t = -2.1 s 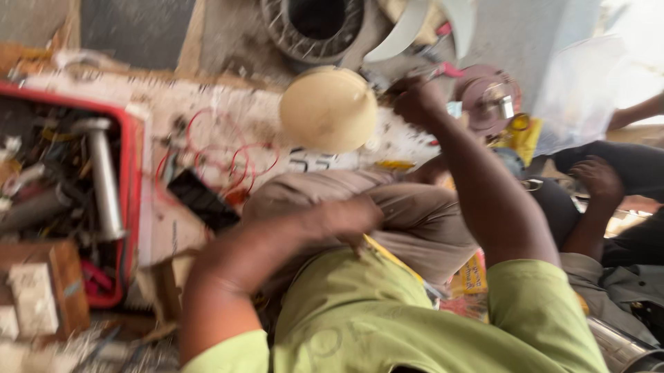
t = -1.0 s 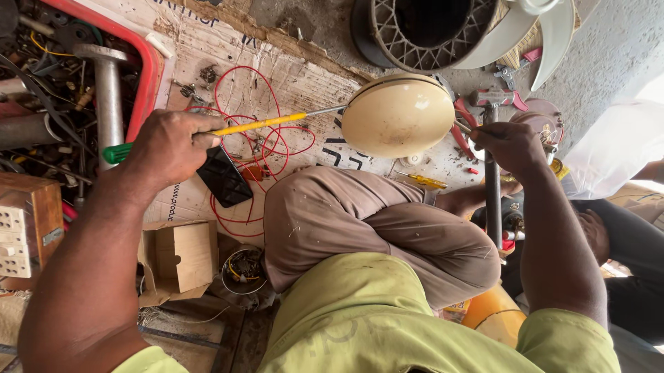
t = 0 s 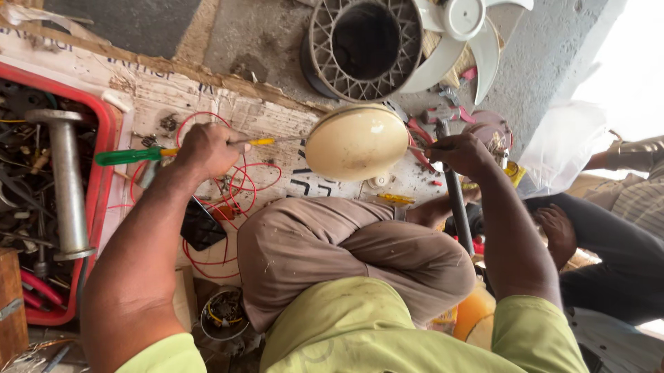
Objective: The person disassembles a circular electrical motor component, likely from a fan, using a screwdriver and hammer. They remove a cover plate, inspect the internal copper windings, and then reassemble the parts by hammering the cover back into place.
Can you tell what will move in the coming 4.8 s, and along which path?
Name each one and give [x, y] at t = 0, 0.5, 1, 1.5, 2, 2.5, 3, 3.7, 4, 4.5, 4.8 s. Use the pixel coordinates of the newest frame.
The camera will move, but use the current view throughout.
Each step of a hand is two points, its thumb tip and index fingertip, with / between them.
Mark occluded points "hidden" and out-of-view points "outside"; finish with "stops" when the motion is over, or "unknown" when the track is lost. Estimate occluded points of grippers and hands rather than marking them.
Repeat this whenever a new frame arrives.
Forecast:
cream domed motor cover: [356, 144] [342, 151] [349, 147] [320, 212] [253, 235] [181, 144] [198, 126] stops
fan motor with copper windings: [361, 106] [361, 106] [361, 106] [361, 106] [361, 106] [330, 125] [355, 136] [401, 226] [392, 232] stops
green and silver rotor ring: hidden [348, 99] [348, 99] [348, 99] [348, 99] [328, 130] [355, 142] [415, 242] [408, 243] stops
long green and yellow screwdriver: [202, 149] [263, 160] [237, 107] [217, 188] stops
thin metal prying tool: [417, 149] [396, 169] [411, 146] [380, 225] [370, 216] [395, 136] hidden hidden hidden hidden hidden
left hand: [250, 147]/[247, 140] [267, 164]/[261, 165] [258, 130]/[239, 107] [254, 188]/[265, 182] [220, 266]/[205, 236] [175, 174]/[168, 167] [299, 179]/[293, 171] [478, 341]/[454, 269] [471, 287]/[448, 260] [474, 295]/[478, 259] [467, 288]/[470, 254]
right hand: [430, 157]/[431, 151] [403, 174]/[403, 172] [412, 156]/[414, 163] [369, 227]/[373, 212] [378, 229]/[380, 209] [355, 159]/[373, 138] [391, 176]/[390, 155] [524, 283]/[483, 253] [502, 300]/[454, 275] [447, 286]/[447, 272] [458, 302]/[463, 286]

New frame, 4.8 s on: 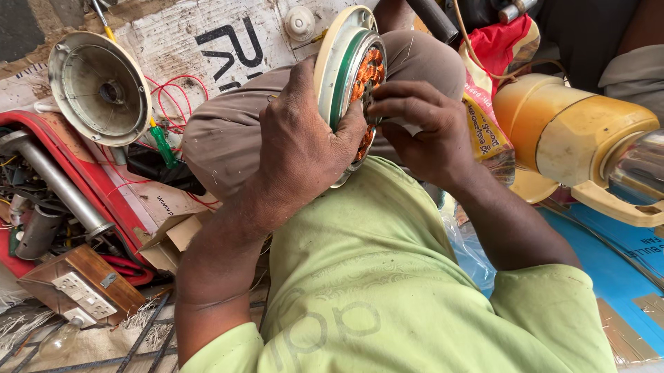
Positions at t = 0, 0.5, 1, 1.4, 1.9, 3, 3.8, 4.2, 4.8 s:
fan motor with copper windings: [351, 88] [352, 94] [347, 97] [348, 109] [338, 118] [334, 93] [338, 93] [363, 88] [352, 81]
green and silver rotor ring: [358, 91] [361, 99] [356, 101] [350, 116] [338, 128] [334, 102] [343, 98] [390, 94] [361, 83]
left hand: [356, 104]/[326, 59] [337, 76]/[329, 66] [315, 68]/[316, 73] [325, 59]/[314, 41] [345, 67]/[334, 65] [317, 47]/[317, 42] [311, 49]/[306, 39] [325, 41]/[317, 36] [295, 42]/[305, 37]
right hand: [378, 127]/[380, 105] [364, 134]/[390, 67] [416, 227]/[408, 228] [422, 149]/[431, 161] [442, 112]/[435, 140] [442, 102]/[433, 130] [421, 101]/[414, 133] [429, 97]/[419, 123] [457, 16]/[457, 17]

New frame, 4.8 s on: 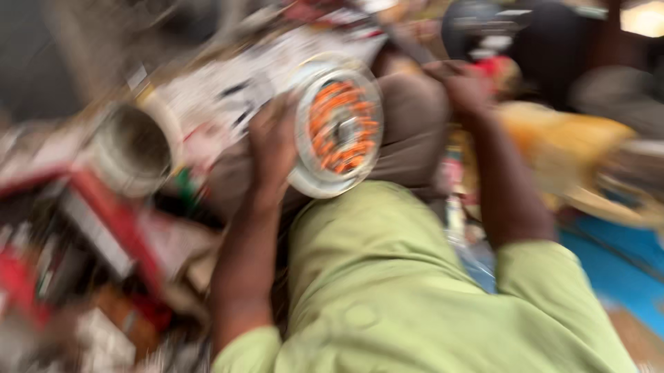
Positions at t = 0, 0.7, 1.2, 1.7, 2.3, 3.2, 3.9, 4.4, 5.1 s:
fan motor with copper windings: [336, 126] [327, 122] [326, 123] [323, 128] [275, 106] [352, 82] [344, 66] [341, 60] [359, 48]
green and silver rotor ring: [340, 126] [331, 124] [324, 122] [359, 135] [416, 142] [414, 157] stops
left hand: [287, 103]/[295, 98] [290, 91]/[303, 103] [283, 90]/[302, 94] [287, 84]/[308, 81] [174, 115]/[206, 91] [236, 68]/[270, 41] [249, 55]/[279, 42] [296, 25]/[306, 14] outside/[341, 17]
right hand: [422, 66]/[424, 66] [435, 64]/[431, 68] [331, 183]/[338, 59] [352, 179]/[375, 65] [398, 166]/[420, 90] [473, 78]/[472, 26] [451, 41]/[424, 17] [402, 66]/[406, 7] [369, 63]/[397, 9]

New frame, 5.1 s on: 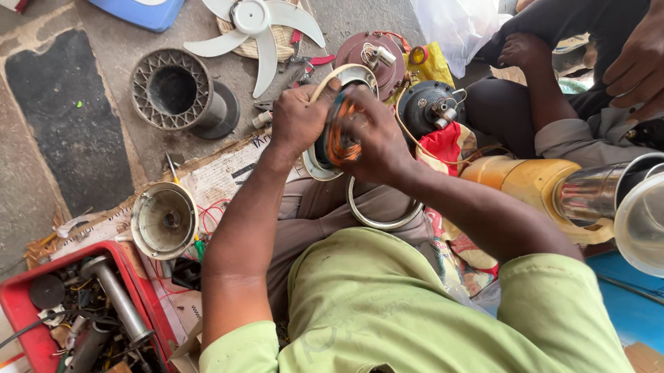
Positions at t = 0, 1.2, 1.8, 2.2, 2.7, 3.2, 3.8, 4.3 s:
fan motor with copper windings: [337, 122] [218, 80] [220, 78] [220, 75] [240, 73] [273, 114] [302, 154] [310, 158]
left hand: [327, 83]/[322, 104] [141, 60]/[154, 56] [142, 58]/[158, 59] [140, 54]/[155, 52] [165, 56]/[178, 53] [207, 112]/[228, 112] [248, 163]/[243, 148] [260, 159]/[267, 149]
right hand: [347, 133]/[362, 96] [361, 170]/[363, 199] [360, 166]/[363, 199] [359, 166]/[363, 197] [341, 168]/[348, 174] [374, 88]/[342, 91] [369, 117]/[346, 110] [371, 118]/[377, 102]

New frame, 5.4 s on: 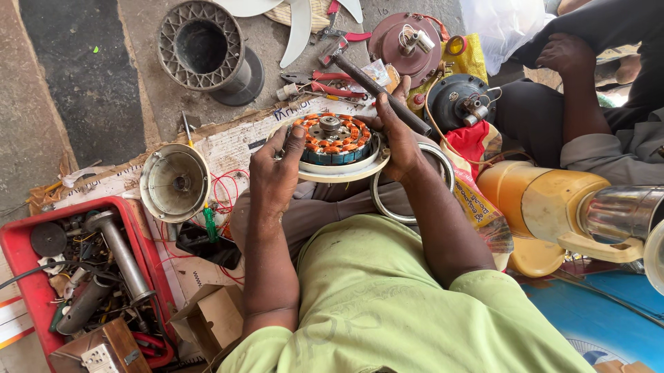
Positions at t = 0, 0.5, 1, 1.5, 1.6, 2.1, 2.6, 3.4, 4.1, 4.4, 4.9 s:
fan motor with copper windings: [330, 145] [330, 144] [321, 127] [282, 160] [288, 148] [282, 154] [296, 137] [284, 158] [278, 159] [282, 158] [274, 165]
green and silver rotor ring: [413, 182] [413, 182] [413, 182] [413, 182] [420, 180] [429, 184] [430, 169] outside outside stops
red-handled pliers: [324, 83] [324, 83] [324, 83] [324, 83] [324, 83] [324, 83] [324, 83] [324, 83] [324, 83] outside [299, 22]
small white round cap: [314, 113] [314, 113] [314, 113] [314, 113] [314, 113] [314, 113] [314, 113] [314, 113] [314, 113] [314, 113] [313, 96]
left hand: [299, 128]/[287, 126] [301, 135]/[288, 130] [280, 118]/[284, 117] [243, 167]/[248, 149] [253, 166]/[254, 157] [257, 162]/[257, 157] [259, 149]/[267, 148] [249, 165]/[261, 164] [242, 163]/[257, 154] [246, 164]/[261, 154] [240, 172]/[255, 154]
right hand: [384, 97]/[395, 83] [385, 96]/[393, 83] [361, 109]/[359, 105] [448, 134]/[458, 111] [451, 159]/[459, 139] [468, 183]/[469, 181] [479, 179]/[481, 176] [372, 13]/[374, 21] [315, 100]/[309, 61] [317, 48]/[309, 23] [333, 119]/[330, 100]

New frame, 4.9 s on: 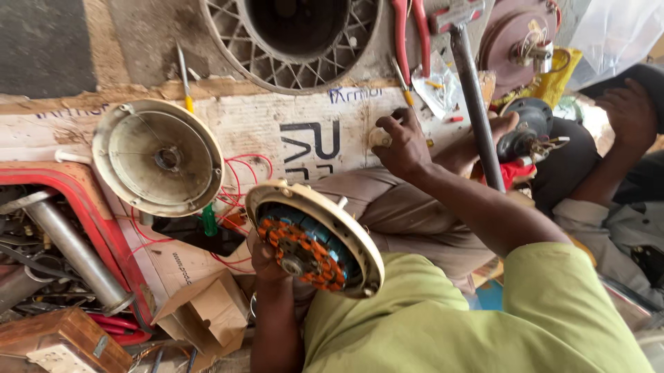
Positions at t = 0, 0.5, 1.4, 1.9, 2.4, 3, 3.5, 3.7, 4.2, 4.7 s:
fan motor with copper windings: [314, 239] [322, 239] [315, 241] [306, 238] [286, 239] [252, 329] [236, 366] [220, 368] [155, 355] [273, 269]
metal-handled hammer: [473, 98] [473, 98] [476, 71] [477, 27] [464, 46] stops
small white round cap: [380, 139] [386, 30] stops
left hand: [268, 249]/[280, 202] [275, 246]/[285, 207] [268, 247]/[284, 216] [259, 245]/[274, 213] [242, 256]/[257, 227] outside/[193, 350] outside outside outside/[96, 370] [227, 332]/[209, 275]
right hand: [376, 142]/[381, 117] [341, 93]/[343, 90] [467, 117]/[481, 108] [445, 45]/[461, 27] [475, 143]/[480, 135] [408, 49]/[417, 5] [330, 198]/[341, 166] [369, 182]/[372, 132] [375, 167]/[393, 112] [370, 127]/[376, 112]

